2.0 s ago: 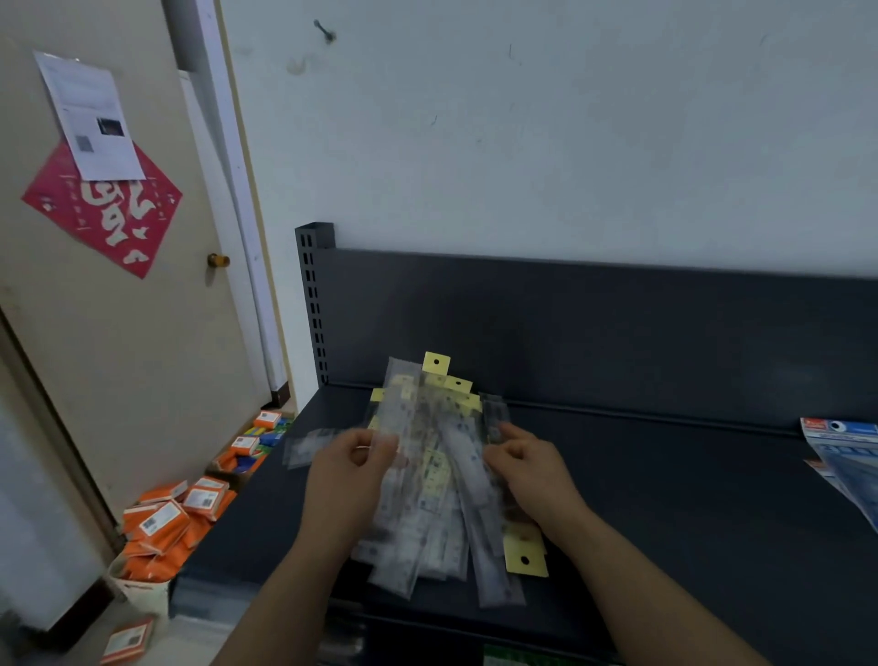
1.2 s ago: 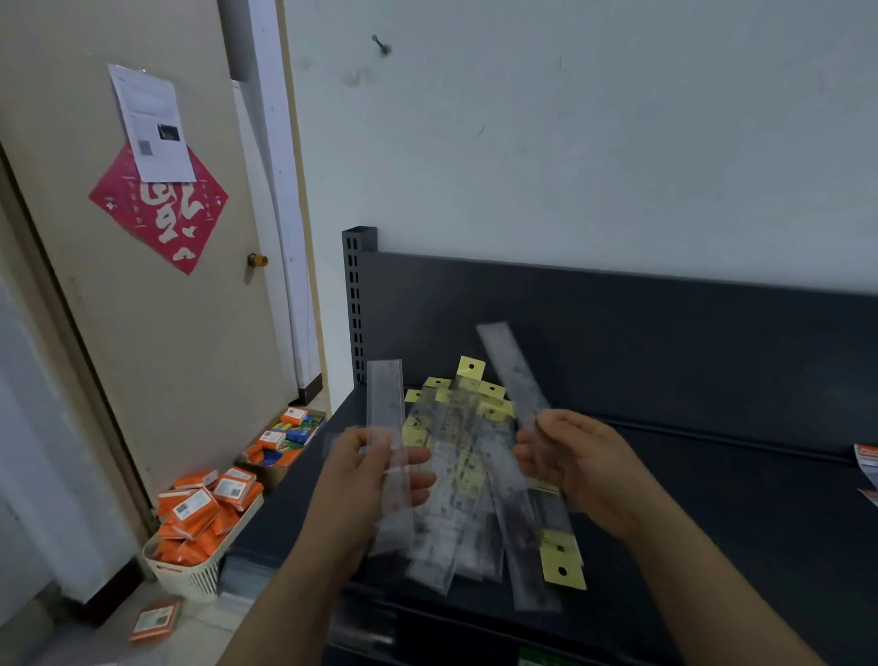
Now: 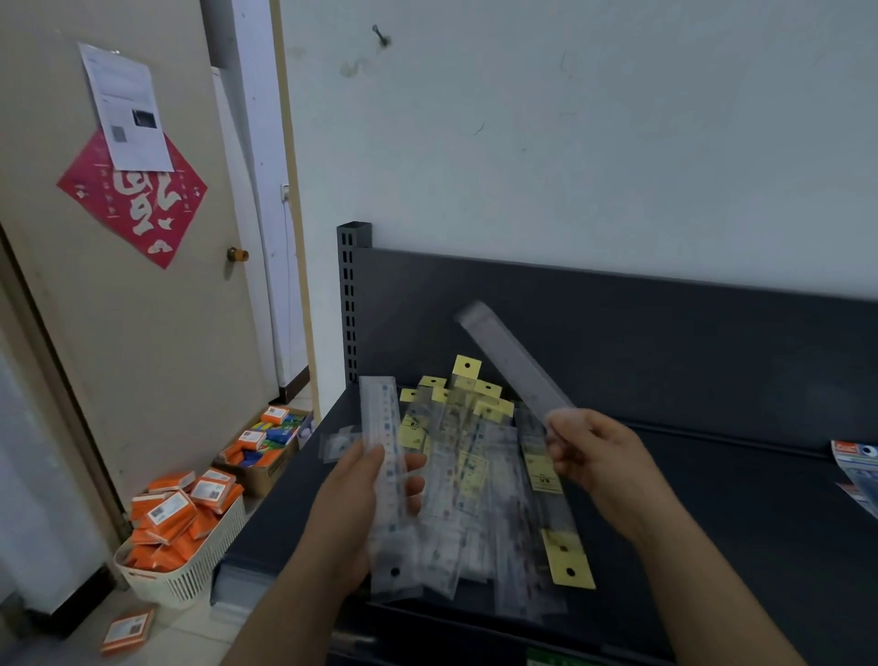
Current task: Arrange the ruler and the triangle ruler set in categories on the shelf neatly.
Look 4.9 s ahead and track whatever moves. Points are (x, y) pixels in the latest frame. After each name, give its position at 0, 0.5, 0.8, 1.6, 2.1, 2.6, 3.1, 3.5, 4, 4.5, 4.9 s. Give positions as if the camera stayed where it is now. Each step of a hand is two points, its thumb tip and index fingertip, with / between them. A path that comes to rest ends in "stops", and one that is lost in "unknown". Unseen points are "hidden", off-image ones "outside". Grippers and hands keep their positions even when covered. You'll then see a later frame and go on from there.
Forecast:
bunch of short rulers in clear sleeves: (388, 483) (411, 521) (365, 488) (388, 476) (391, 480) (385, 496) (399, 502) (411, 495) (438, 478) (456, 492) (487, 447)
short ruler in clear sleeve: (521, 371) (465, 517) hidden hidden hidden hidden hidden hidden hidden hidden hidden
short ruler in clear sleeve: hidden hidden hidden hidden (515, 524) (522, 512) (518, 517) (527, 437) (468, 434) (455, 429) hidden
left hand: (380, 444)/(407, 447) (449, 474)/(466, 490) (392, 469)/(403, 466) (419, 469)/(414, 448) (416, 455)/(420, 448) (407, 474)/(416, 470) (423, 480)/(437, 483) (444, 459)/(457, 470) (458, 442)/(474, 462) (485, 478)/(500, 466) (438, 447)/(443, 440)
right hand: (549, 421)/(545, 432) (490, 437)/(493, 446) (479, 440)/(475, 434) (456, 454)/(453, 448) (493, 442)/(485, 436) (503, 489)/(530, 496) (495, 503)/(532, 500) (537, 446)/(522, 427) (519, 470)/(531, 456) (525, 451)/(516, 430) (544, 474)/(535, 439)

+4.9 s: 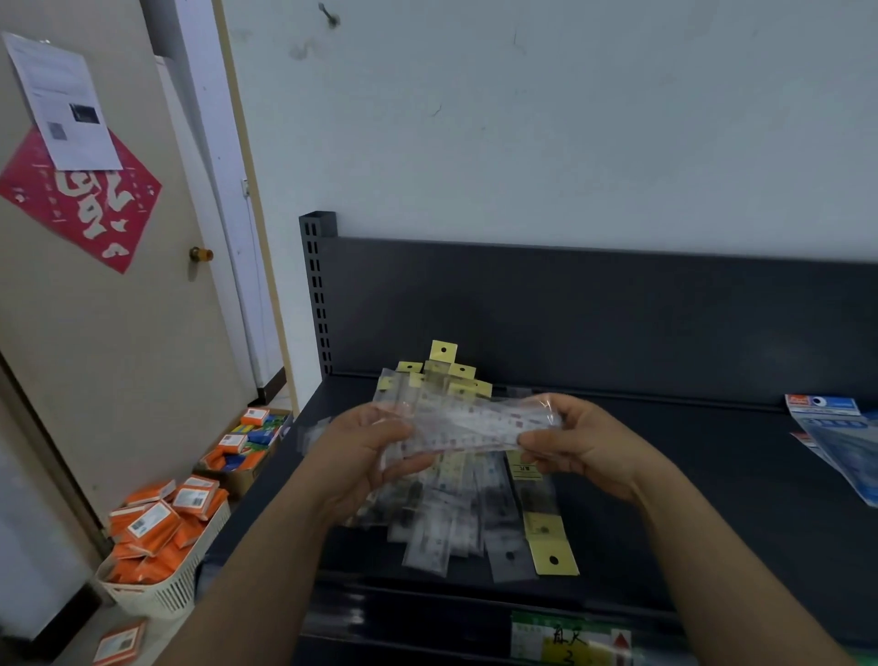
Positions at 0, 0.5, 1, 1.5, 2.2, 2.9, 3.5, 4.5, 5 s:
bunch of short rulers in clear sleeves: (464, 426) (422, 405) (382, 468) (372, 486) (367, 490) (388, 490) (423, 488) (297, 482) (312, 468)
loose pile of packaged rulers: (453, 478) (453, 478) (453, 478) (453, 478) (453, 478) (453, 478) (453, 478) (453, 478) (425, 465)
left hand: (415, 430)/(420, 423) (436, 388)/(449, 378) (386, 415)/(396, 412) (387, 436)/(390, 442) (369, 396)/(409, 433) (423, 463)/(435, 447) (425, 390)/(470, 431) (331, 437)/(330, 430) (346, 428)/(349, 426)
right hand: (520, 447)/(510, 414) (475, 449)/(471, 451) (470, 479)/(499, 469) (424, 453)/(480, 432) (510, 434)/(488, 429) (464, 462)/(501, 469) (549, 423)/(530, 425) (501, 424)/(487, 423) (403, 426)/(375, 424)

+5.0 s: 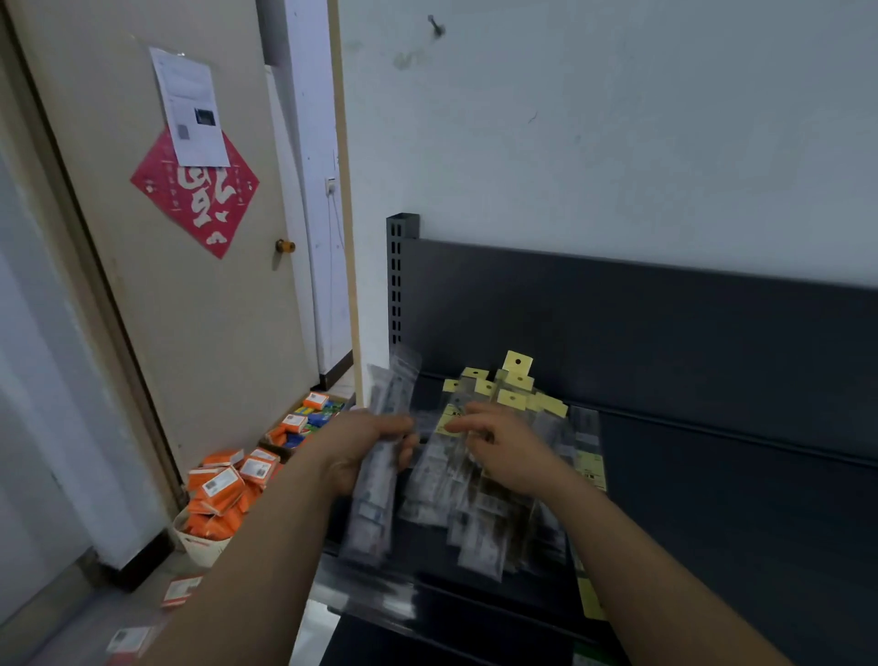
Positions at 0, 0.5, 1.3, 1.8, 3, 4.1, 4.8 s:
bunch of short rulers in clear sleeves: (380, 460) (337, 460) (350, 460) (349, 463) (624, 443) (779, 509) (811, 474)
loose pile of packaged rulers: (491, 474) (493, 468) (502, 477) (517, 482) (471, 463) stops
left hand: (415, 426)/(418, 424) (372, 414)/(382, 409) (370, 411)/(378, 410) (374, 409)/(379, 411) (644, 416)/(653, 404) (769, 507)/(753, 478) (799, 457)/(781, 431)
right hand: (470, 431)/(442, 425) (432, 407)/(428, 373) (399, 419)/(397, 386) (502, 385)/(511, 363) (680, 526)/(660, 502) outside/(865, 506) outside

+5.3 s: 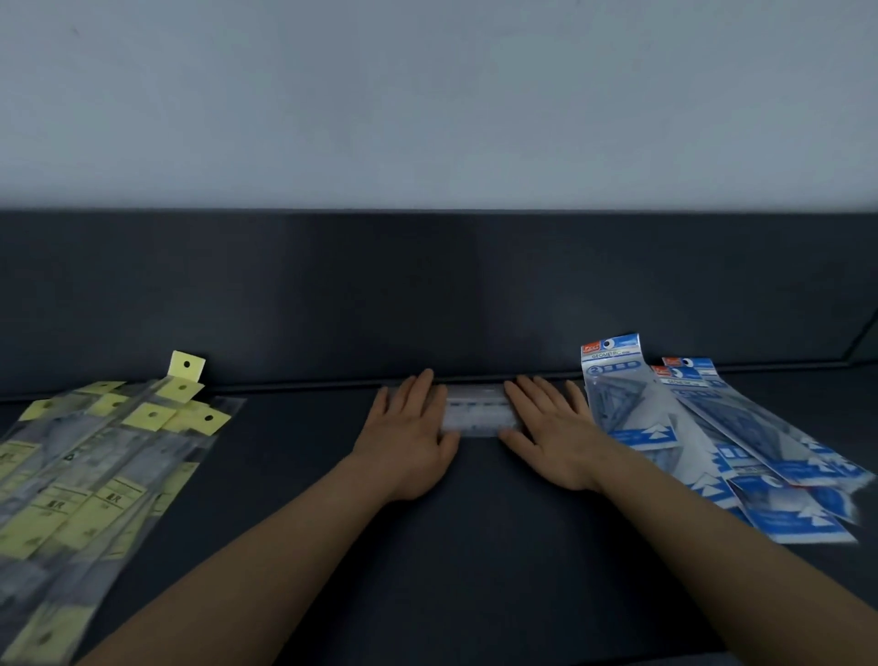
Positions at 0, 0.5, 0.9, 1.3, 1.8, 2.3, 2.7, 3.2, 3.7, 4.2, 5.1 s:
bunch of short rulers in clear sleeves: (477, 411) (471, 421) (465, 425) (485, 424) stops
bunch of long yellow-tagged rulers: hidden hidden hidden hidden (12, 548) outside outside outside (40, 489) (5, 508) (28, 513)
loose pile of packaged rulers: (82, 494) (82, 494) (82, 494) (82, 494) (26, 529) outside stops
long yellow-tagged ruler: hidden hidden hidden hidden hidden hidden (153, 510) (176, 509) (224, 478) (218, 479) (118, 488)
left hand: (456, 424)/(442, 379) (474, 469)/(446, 412) (435, 456)/(424, 461) (283, 469)/(281, 447) (76, 490)/(38, 487) outside (18, 549)/outside (5, 530)/outside (93, 494)/(66, 462) (42, 517)/(11, 490) (40, 457)/(84, 480)
right hand: (501, 424)/(507, 376) (511, 464)/(513, 402) (511, 465)/(508, 408) (352, 487)/(358, 420) (102, 484)/(127, 473) (74, 519)/(187, 428) (118, 483)/(208, 429) (172, 455)/(188, 474) (223, 415)/(219, 435) (218, 415)/(210, 434) (108, 413)/(96, 431)

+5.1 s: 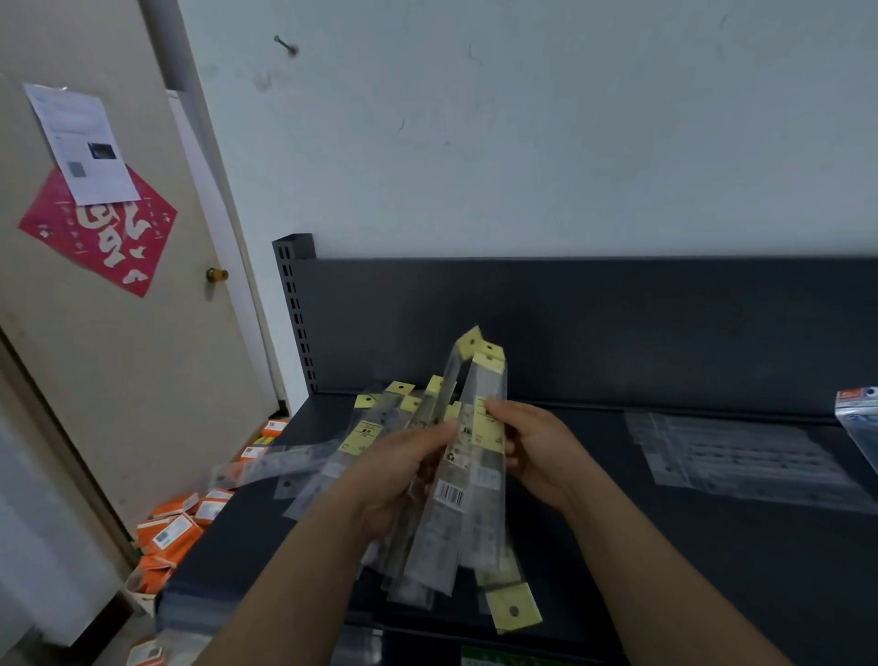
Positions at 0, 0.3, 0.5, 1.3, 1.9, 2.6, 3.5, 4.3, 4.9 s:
bunch of long yellow-tagged rulers: (439, 467) (430, 463) (393, 446) (391, 437) (380, 452) (370, 475) (371, 474) (418, 464) (303, 429)
long yellow-tagged ruler: (484, 460) (456, 459) hidden hidden hidden hidden hidden hidden hidden
left hand: (460, 426)/(474, 448) (442, 413)/(468, 438) (425, 432)/(434, 447) (409, 466)/(393, 454) (418, 457)/(422, 450) (398, 477)/(398, 462) (407, 459)/(411, 456) (435, 447)/(453, 445) (335, 442)/(323, 446)
right hand: (480, 403)/(463, 416) (452, 404)/(446, 421) (445, 408)/(435, 411) (455, 462)/(467, 436) (446, 405)/(438, 416) (426, 478)/(472, 436) (479, 421)/(471, 439) (460, 418)/(441, 425) (415, 469)/(405, 445)

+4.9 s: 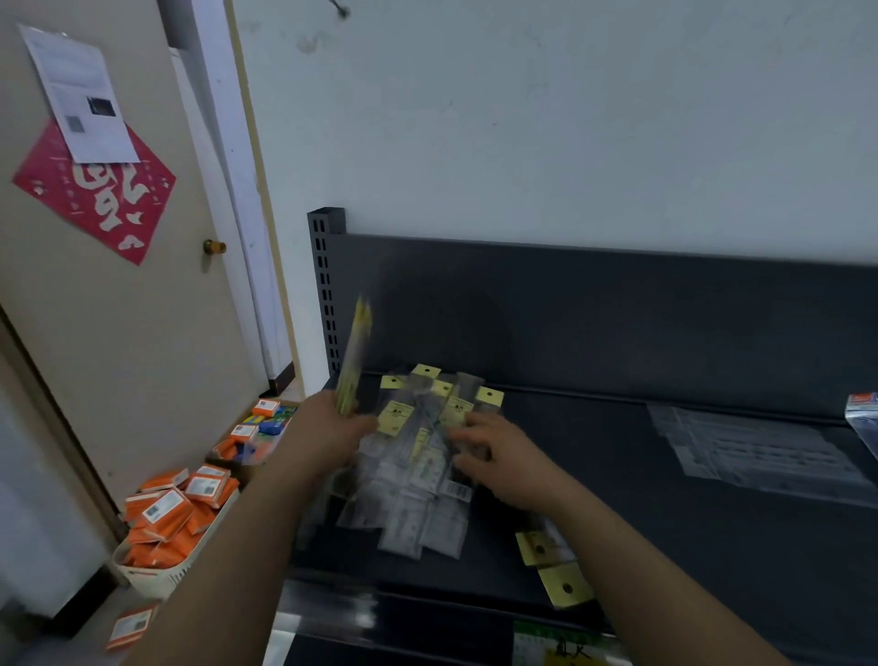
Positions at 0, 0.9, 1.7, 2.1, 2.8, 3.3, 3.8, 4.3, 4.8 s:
bunch of long yellow-tagged rulers: (343, 405) (390, 413) (414, 451) (403, 403) (484, 341) (562, 382) (514, 389) (439, 369) (460, 369)
loose pile of packaged rulers: (423, 460) (448, 459) (461, 485) (461, 485) (449, 461) (497, 472) (473, 474) (410, 464) (400, 455)
left hand: (376, 420)/(363, 424) (425, 460)/(391, 431) (441, 452)/(460, 443) (415, 358)/(434, 369) (409, 430)/(370, 395) (481, 446)/(422, 403) (471, 448)/(406, 410) (422, 432)/(366, 403) (394, 424)/(350, 393)
right hand: (454, 450)/(441, 427) (473, 447)/(461, 420) (453, 389)/(433, 390) (445, 400)/(424, 399) (509, 391)/(503, 383) (584, 417)/(579, 413) (521, 429)/(513, 427) (436, 408)/(435, 398) (486, 415)/(477, 399)

